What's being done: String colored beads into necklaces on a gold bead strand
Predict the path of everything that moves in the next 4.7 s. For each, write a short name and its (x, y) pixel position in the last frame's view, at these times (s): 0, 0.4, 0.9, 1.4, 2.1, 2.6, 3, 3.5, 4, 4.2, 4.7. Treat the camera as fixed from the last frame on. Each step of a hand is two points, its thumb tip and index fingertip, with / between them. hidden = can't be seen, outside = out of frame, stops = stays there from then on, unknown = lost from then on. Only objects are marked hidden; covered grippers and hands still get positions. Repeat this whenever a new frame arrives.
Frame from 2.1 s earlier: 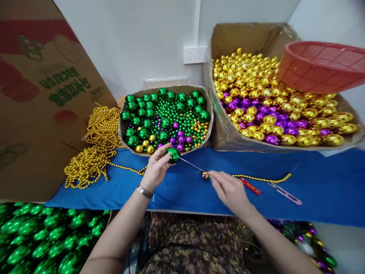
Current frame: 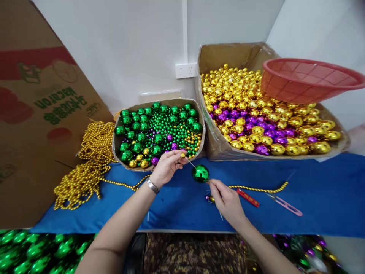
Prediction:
long beading needle: (201, 174) (198, 177) (192, 181) (196, 174) (189, 177) (190, 178) (191, 180) (194, 177) (198, 168) (197, 168) (195, 171)
large green bead: (200, 174) (197, 176) (193, 180) (196, 188) (200, 197) stops
purple bead: hidden hidden hidden hidden (170, 157) (170, 159) (176, 166) (184, 167) (201, 172) (200, 172) (198, 174)
left hand: (183, 154)/(186, 152) (179, 158)/(182, 156) (181, 171)/(182, 171) (179, 155)/(177, 148) (168, 152)/(167, 152) (169, 156)/(168, 153) (180, 168)/(175, 158) (186, 169)/(181, 155) (184, 142)/(186, 143) (185, 143)/(185, 143) (176, 150)/(178, 148)
right hand: (212, 185)/(208, 184) (209, 188)/(204, 185) (202, 184)/(198, 174) (198, 178)/(194, 176) (199, 187)/(194, 185) (201, 189)/(195, 187) (199, 188)/(193, 187) (202, 185)/(196, 184) (208, 181)/(203, 180) (207, 181)/(202, 181) (206, 183)/(201, 183)

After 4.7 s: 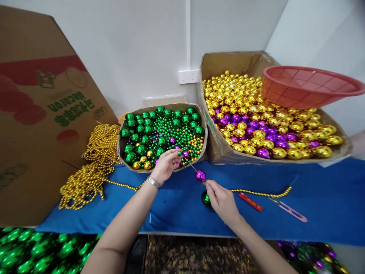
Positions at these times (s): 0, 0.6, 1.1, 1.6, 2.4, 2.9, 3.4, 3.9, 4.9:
long beading needle: (197, 173) (193, 177) (186, 177) (188, 178) (178, 181) (180, 181) (180, 181) (183, 181) (188, 172)
purple bead: (200, 176) (196, 180) (188, 178) (191, 189) (191, 196) stops
small green bead: (180, 153) (180, 163) (181, 176) hidden hidden hidden hidden hidden hidden
gold bead: hidden hidden hidden hidden (157, 163) (158, 164) (158, 166) (168, 170) (189, 172)
left hand: (179, 152)/(181, 150) (180, 165)/(179, 161) (181, 171)/(182, 172) (158, 164)/(159, 162) (152, 160)/(158, 156) (154, 161)/(158, 157) (156, 163)/(160, 158) (167, 168)/(169, 162) (165, 132)/(165, 130)
right hand: (208, 185)/(203, 185) (204, 189)/(199, 187) (197, 184)/(192, 175) (189, 181)/(185, 179) (192, 192)/(186, 189) (192, 192)/(186, 188) (193, 192)/(188, 189) (193, 190)/(188, 186) (197, 181)/(193, 181)

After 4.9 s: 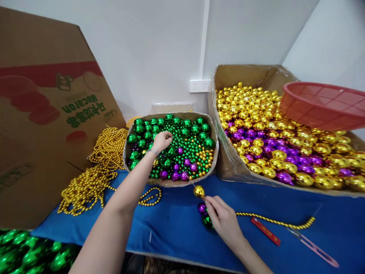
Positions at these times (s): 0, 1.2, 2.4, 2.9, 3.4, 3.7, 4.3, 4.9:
long beading needle: (197, 190) (187, 195) (261, 195) (293, 191) (204, 203) (197, 204) (198, 208) (201, 209)
gold bead: (199, 191) (192, 208) (189, 210) (185, 216) stops
small purple bead: hidden (188, 198) (195, 196) (188, 208) stops
large green bead: hidden hidden hidden hidden (170, 164) (169, 181) (182, 197) (194, 207)
short gold bead strand: (274, 221) (274, 221) (264, 238) (278, 236) stops
left hand: (174, 141)/(174, 139) (182, 185)/(183, 185) (199, 201)/(201, 192) (182, 200)/(188, 192) (170, 165)/(169, 158) (165, 179)/(169, 171) (185, 207)/(182, 182) (190, 212)/(191, 188)
right hand: (207, 202)/(202, 200) (201, 204)/(198, 199) (265, 188)/(256, 177) (275, 220)/(266, 207) (217, 228)/(209, 220) (212, 226)/(204, 217) (211, 223)/(205, 216) (212, 223)/(205, 217)

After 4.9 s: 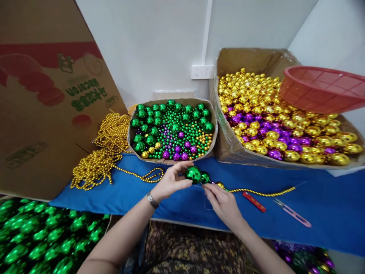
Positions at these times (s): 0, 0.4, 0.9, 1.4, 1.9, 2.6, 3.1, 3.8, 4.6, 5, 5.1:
long beading needle: (200, 180) (203, 172) (210, 169) (198, 175) (197, 177) (192, 186) (207, 163) (289, 182) (224, 172) (218, 172) (220, 173)
large green bead: (193, 176) (207, 178) (214, 177) (202, 181) (200, 183) (194, 191) (201, 194) (176, 177) (173, 175) stops
small gold bead: hidden hidden (201, 143) (186, 158) (184, 162) hidden hidden hidden (183, 187) stops
left hand: (190, 179)/(191, 161) (201, 143)/(202, 141) (202, 142)/(202, 140) (185, 158)/(186, 157) (183, 162)/(184, 160) (190, 178)/(193, 177) (209, 203)/(210, 187) (181, 193)/(188, 188) (191, 157)/(193, 159) (189, 158)/(193, 158) (191, 154)/(193, 154)
right hand: (209, 190)/(203, 186) (216, 189)/(212, 188) (223, 191)/(218, 189) (213, 194)/(208, 191) (212, 196)/(206, 193) (207, 193)/(202, 187) (208, 183)/(201, 184) (279, 191)/(271, 180) (229, 193)/(221, 186) (225, 194)/(217, 188) (226, 194)/(218, 187)

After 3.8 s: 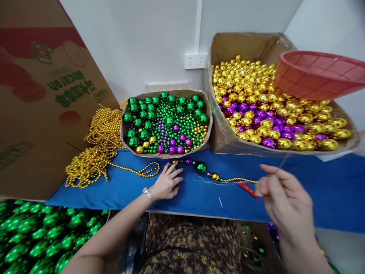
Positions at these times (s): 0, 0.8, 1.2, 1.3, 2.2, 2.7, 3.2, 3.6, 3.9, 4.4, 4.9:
long beading needle: (279, 168) (218, 162) (212, 163) (214, 164) (203, 166) (196, 171) (192, 186) (193, 186) (193, 187) (192, 185) (191, 175)
purple bead: hidden hidden hidden hidden (183, 148) (178, 159) (179, 177) (179, 176) (179, 176) (178, 175) (198, 181)
left hand: (177, 185)/(184, 180) (186, 150)/(188, 152) (184, 151)/(188, 151) (186, 147)/(188, 147) (185, 148)/(187, 140) (179, 159)/(180, 152) (181, 182)/(182, 171) (183, 181)/(182, 171) (184, 181)/(183, 170) (184, 181)/(183, 169) (172, 149)/(174, 146)
right hand: (269, 178)/(263, 167) (223, 183)/(216, 176) (218, 184)/(211, 178) (220, 184)/(213, 178) (219, 186)/(211, 178) (214, 188)/(206, 181) (207, 197)/(200, 191) (208, 196)/(200, 191) (207, 195)/(199, 191) (205, 195)/(197, 190) (207, 191)/(202, 187)

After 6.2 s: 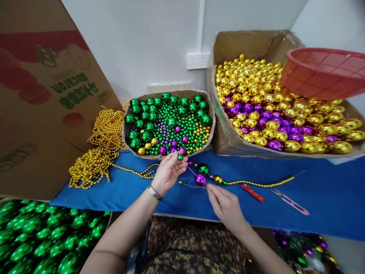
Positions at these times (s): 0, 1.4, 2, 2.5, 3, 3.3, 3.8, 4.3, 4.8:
long beading needle: (196, 174) (193, 173) (192, 173) (194, 174) (193, 173) (194, 175) (195, 176) (208, 179) (208, 177)
purple bead: (200, 180) (200, 180) (198, 181) (199, 179) (201, 181) (200, 183) (202, 183) (208, 181) (209, 179)
small green bead: (180, 158) (193, 173) (192, 174) (192, 172) (195, 175) (194, 175) (196, 177) (206, 173) (206, 172)
gold bead: hidden hidden (175, 155) (185, 164) (184, 164) (183, 166) (185, 167) (202, 165) (202, 164)
left hand: (178, 152)/(182, 153) (156, 141)/(159, 141) (176, 157)/(173, 150) (185, 165)/(183, 159) (185, 166)/(180, 156) (186, 168)/(180, 156) (188, 173)/(182, 158) (168, 138)/(170, 135) (167, 140)/(170, 137)
right hand: (210, 191)/(204, 186) (209, 190)/(204, 185) (208, 191)/(201, 186) (207, 188)/(203, 186) (209, 189)/(206, 189) (209, 189)/(206, 189) (211, 189)/(207, 189) (210, 187)/(209, 189) (212, 186)/(211, 187)

